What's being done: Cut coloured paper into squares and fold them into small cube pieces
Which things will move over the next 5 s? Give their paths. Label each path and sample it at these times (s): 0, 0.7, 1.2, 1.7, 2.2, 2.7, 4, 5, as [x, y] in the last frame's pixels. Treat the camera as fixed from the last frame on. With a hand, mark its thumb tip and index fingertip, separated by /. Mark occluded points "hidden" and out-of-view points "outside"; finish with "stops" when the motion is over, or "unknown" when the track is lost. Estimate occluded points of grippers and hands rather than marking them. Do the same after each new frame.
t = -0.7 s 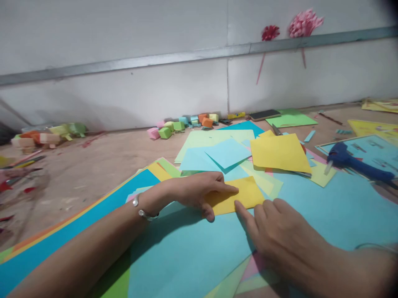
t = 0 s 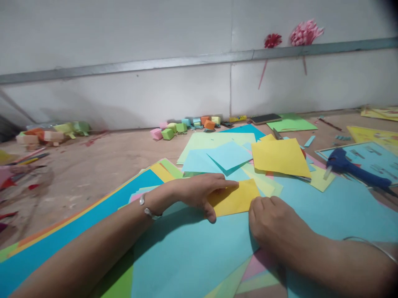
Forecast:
creased yellow origami paper: [235, 198] [217, 179] [220, 176] [218, 198] [229, 202] [228, 197] [214, 187] [217, 185]
left hand: [220, 226]/[238, 187] [197, 162]/[206, 152] [207, 164]/[218, 155] [220, 196]/[227, 184] [209, 193]/[208, 156] [204, 230]/[206, 223] [211, 226]/[222, 221] [212, 219]/[216, 215]
right hand: [264, 218]/[261, 227] [253, 188]/[247, 199] [238, 197]/[237, 200] [237, 208]/[238, 213] [239, 238]/[239, 242] [239, 215]/[246, 226] [344, 269]/[314, 224] [232, 195]/[237, 207]

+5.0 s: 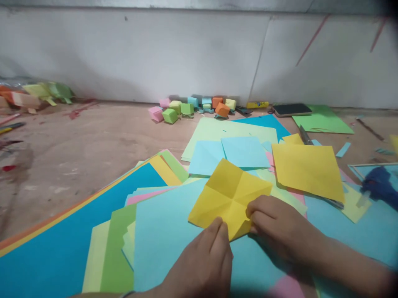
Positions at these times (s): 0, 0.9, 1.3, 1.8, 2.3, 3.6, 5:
left hand: [226, 247]/[229, 237] [219, 249]/[228, 243] [219, 251]/[226, 249] [224, 250]/[227, 248] [235, 249]/[235, 233] [223, 265]/[218, 255] [239, 286]/[230, 238]
right hand: [253, 222]/[254, 232] [244, 211]/[255, 221] [243, 209]/[254, 219] [242, 209]/[253, 216] [243, 209]/[254, 216] [259, 221]/[270, 211] [271, 230]/[257, 230]

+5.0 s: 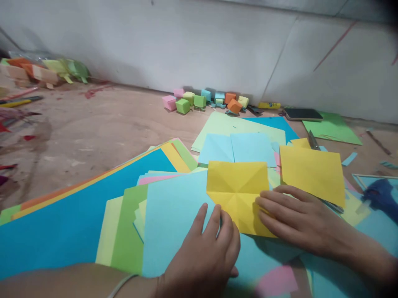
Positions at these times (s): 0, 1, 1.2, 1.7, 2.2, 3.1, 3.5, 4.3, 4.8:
creased yellow origami paper: [238, 195] [243, 194] [242, 195] [242, 195] [241, 194] [243, 195] [242, 194] [245, 194] [248, 211]
left hand: [236, 269]/[233, 226] [243, 269]/[233, 226] [241, 267]/[233, 226] [237, 270]/[237, 230] [237, 261]/[230, 237] [239, 272]/[236, 234] [243, 274]/[242, 227] [228, 225]/[233, 218] [221, 224]/[230, 211]
right hand: [275, 221]/[261, 221] [250, 208]/[259, 213] [247, 206]/[257, 210] [246, 203]/[257, 208] [247, 201]/[257, 207] [247, 218]/[259, 203] [264, 208]/[273, 198] [280, 190]/[260, 182] unknown

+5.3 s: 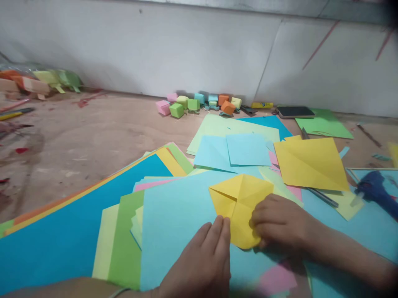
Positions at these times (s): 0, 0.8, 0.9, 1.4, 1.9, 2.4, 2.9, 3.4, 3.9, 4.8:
left hand: [227, 254]/[231, 231] [223, 261]/[229, 239] [226, 260]/[227, 239] [232, 255]/[233, 237] [229, 245]/[229, 241] [221, 241]/[224, 248] [229, 253]/[232, 239] [230, 251]/[232, 239] [222, 253]/[223, 251] [222, 255]/[230, 235]
right hand: [253, 235]/[259, 231] [241, 206]/[251, 211] [240, 207]/[251, 210] [239, 206]/[251, 210] [240, 204]/[251, 210] [239, 205]/[251, 210] [237, 207]/[250, 208] [250, 218]/[261, 203] [266, 197]/[267, 200] unknown

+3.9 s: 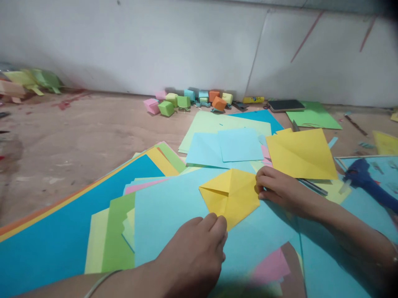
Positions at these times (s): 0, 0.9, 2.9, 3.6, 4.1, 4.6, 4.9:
creased yellow origami paper: [230, 196] [232, 207] [230, 201] [232, 200] stops
left hand: [217, 249]/[219, 246] [217, 250]/[225, 230] [228, 258]/[224, 253] [230, 245]/[230, 247] [236, 265]/[235, 239] [217, 259]/[232, 234] [234, 249]/[226, 248]

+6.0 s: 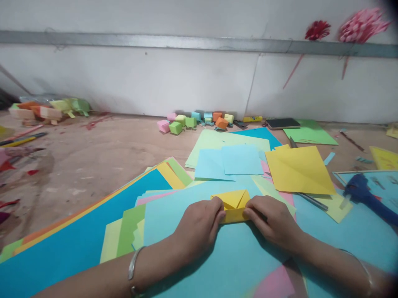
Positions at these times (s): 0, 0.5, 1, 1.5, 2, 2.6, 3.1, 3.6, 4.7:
creased yellow origami paper: [233, 207] [233, 207] [232, 207] [234, 208] [239, 203] [240, 203] [237, 206] [238, 207] [240, 202]
left hand: [221, 209]/[219, 218] [221, 206]/[219, 210] [218, 203]/[218, 196] [220, 212]/[219, 208] [235, 207]/[230, 200] [240, 215]/[231, 199] [239, 217]/[233, 206] [235, 207]/[234, 202] [232, 224]/[228, 181]
right hand: [247, 207]/[248, 215] [243, 204]/[253, 214] [244, 201]/[252, 211] [242, 207]/[250, 196] [250, 203]/[250, 201] [250, 201]/[249, 204] [246, 206]/[240, 202] [246, 206]/[239, 199] [251, 206]/[255, 196]

